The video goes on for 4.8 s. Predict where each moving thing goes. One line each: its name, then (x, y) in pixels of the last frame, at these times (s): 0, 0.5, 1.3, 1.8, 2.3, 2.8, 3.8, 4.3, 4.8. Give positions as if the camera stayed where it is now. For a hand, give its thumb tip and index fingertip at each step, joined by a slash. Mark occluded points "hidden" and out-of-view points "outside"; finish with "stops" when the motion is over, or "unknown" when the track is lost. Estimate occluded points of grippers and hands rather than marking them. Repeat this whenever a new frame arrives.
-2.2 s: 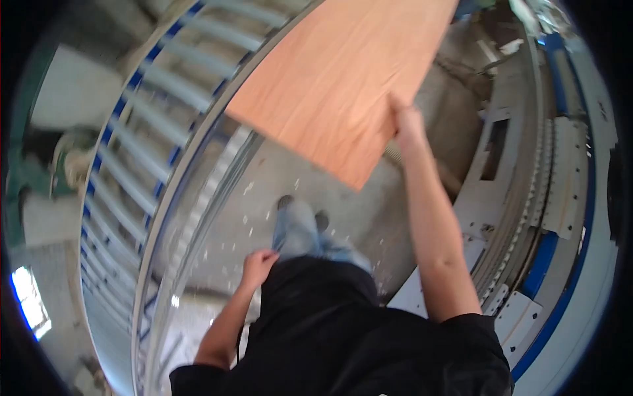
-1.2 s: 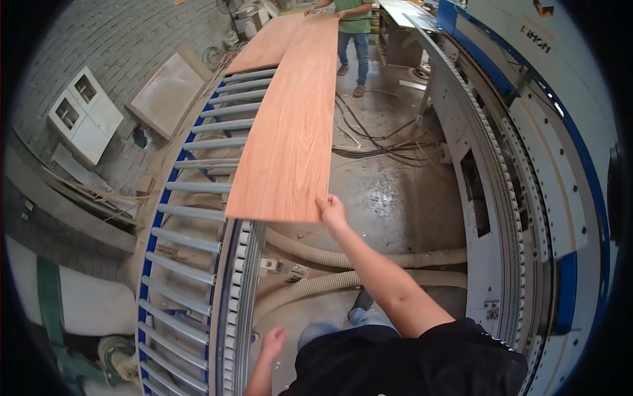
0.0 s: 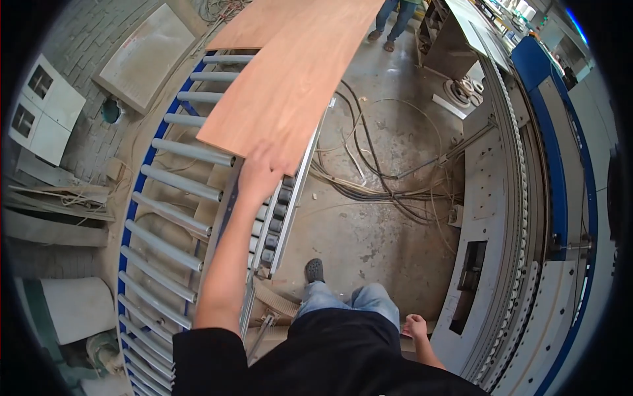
long plain wood-veneer panel: (312, 49) outside outside hidden hidden hidden hidden hidden hidden
left hand: (274, 158)/(265, 143) (282, 158)/(273, 147) (361, 240)/(358, 234) (398, 329)/(404, 327) outside outside outside outside outside
right hand: (407, 317)/(406, 318) (429, 280)/(428, 279) (396, 321)/(393, 324) (291, 352)/(290, 348) outside outside outside outside outside

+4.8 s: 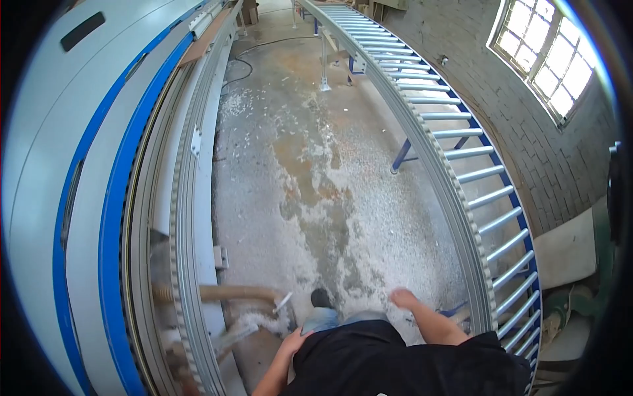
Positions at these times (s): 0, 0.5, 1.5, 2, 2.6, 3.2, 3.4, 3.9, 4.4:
left hand: (312, 332)/(304, 327) (283, 226)/(282, 224) (263, 79)/(265, 88) (263, 50)/(259, 61) (262, 31)/(258, 38) (260, 19)/(259, 25) (259, 15)/(260, 19) (259, 12)/(257, 16) (259, 5)/(259, 8)
right hand: (389, 299)/(393, 299) (386, 276)/(383, 276) (322, 103)/(325, 106) (294, 22)/(295, 24) (306, 48)/(308, 49) (285, 13)/(287, 15) (290, 24)/(291, 26) (283, 5)/(283, 6) (279, 10)/(280, 11)

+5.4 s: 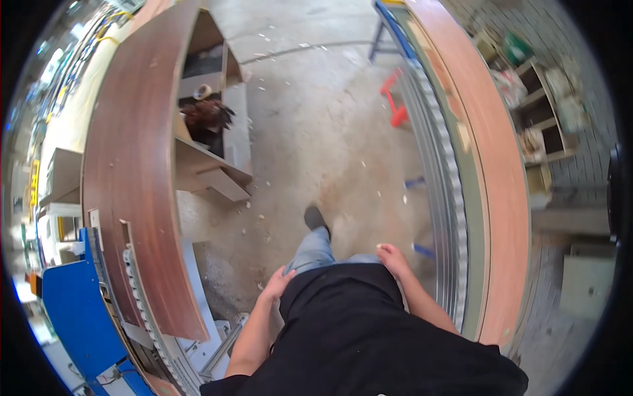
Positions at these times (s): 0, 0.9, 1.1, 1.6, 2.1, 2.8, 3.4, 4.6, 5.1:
left hand: (295, 273)/(291, 270) (267, 94)/(268, 107) (263, 78)/(265, 94) (249, 59)/(257, 71) (270, 28)/(284, 38) (296, 23)/(297, 29) (308, 17)/(309, 22) outside/(319, 2) outside/(311, 4)
right hand: (378, 250)/(377, 248) (313, 4)/(312, 7) outside outside (194, 6)/(192, 7) (188, 15)/(187, 17) (183, 18)/(183, 19) (167, 25)/(167, 27) (165, 26)/(170, 25)

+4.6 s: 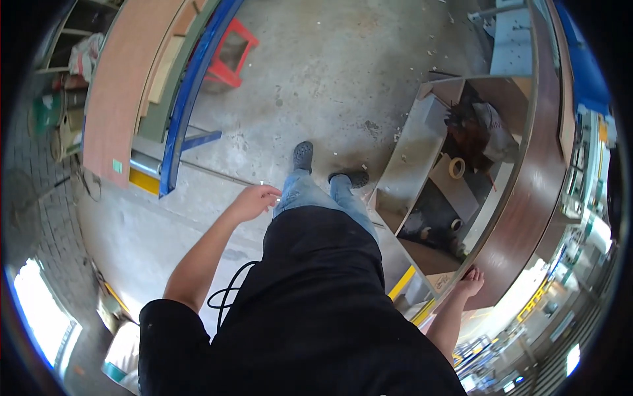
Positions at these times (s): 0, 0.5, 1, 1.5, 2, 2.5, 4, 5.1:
left hand: (272, 196)/(278, 192) (285, 202)/(291, 199) (290, 188)/(289, 191) (293, 184)/(294, 178) (291, 172)/(294, 172) (335, 143)/(340, 131) (422, 270)/(421, 262) (458, 297)/(470, 291)
right hand: (482, 272)/(482, 271) (484, 272)/(480, 269) (479, 271)/(483, 273) (476, 272)/(480, 275) (474, 272)/(477, 274) (473, 268)/(476, 268) (444, 306)/(448, 302) (461, 327)/(462, 325)

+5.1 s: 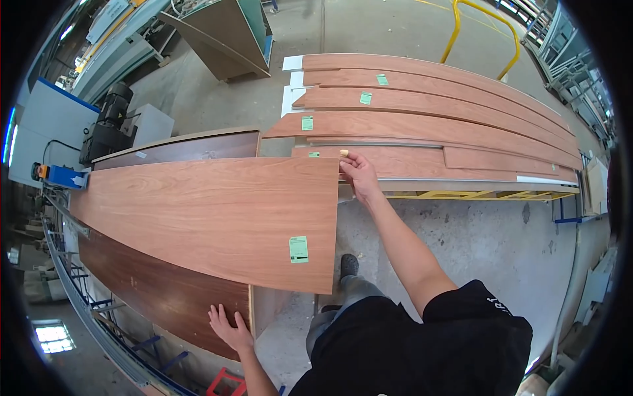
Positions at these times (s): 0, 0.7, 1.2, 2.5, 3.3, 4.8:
long wood-veneer panel with green label: (139, 203) (139, 203) (241, 219) (326, 179) (307, 187) (377, 250)
left hand: (237, 314)/(220, 306) (296, 321)/(279, 314) (370, 304)/(370, 288) (396, 292)/(389, 281) (395, 288)/(387, 279) (466, 267)/(467, 253)
right hand: (343, 162)/(341, 152) (400, 172)/(399, 157) (437, 192)/(432, 182) (439, 172)/(429, 166) (443, 191)/(426, 191) (543, 181)/(534, 183)

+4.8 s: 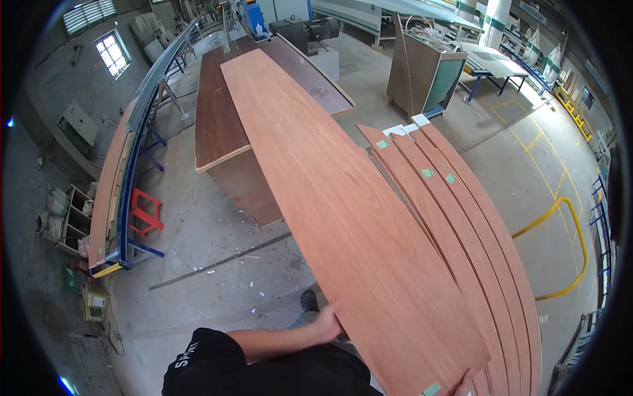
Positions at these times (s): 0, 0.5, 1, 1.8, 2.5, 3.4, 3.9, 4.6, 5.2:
long wood-veneer panel with green label: (321, 183) (334, 190) (332, 214) (363, 272) (438, 341) (472, 383) (464, 383) (313, 254) (305, 236)
left hand: (341, 294)/(355, 297) (322, 256)/(336, 253) (324, 245)/(348, 237) (380, 268)/(387, 243) (362, 264)/(357, 240) (388, 288)/(379, 255) (380, 281)/(371, 252) (382, 291)/(385, 274) (349, 239)/(349, 217)
right hand: (469, 364)/(460, 362) (489, 368)/(485, 367) outside outside outside outside outside outside/(487, 385) outside/(481, 394)

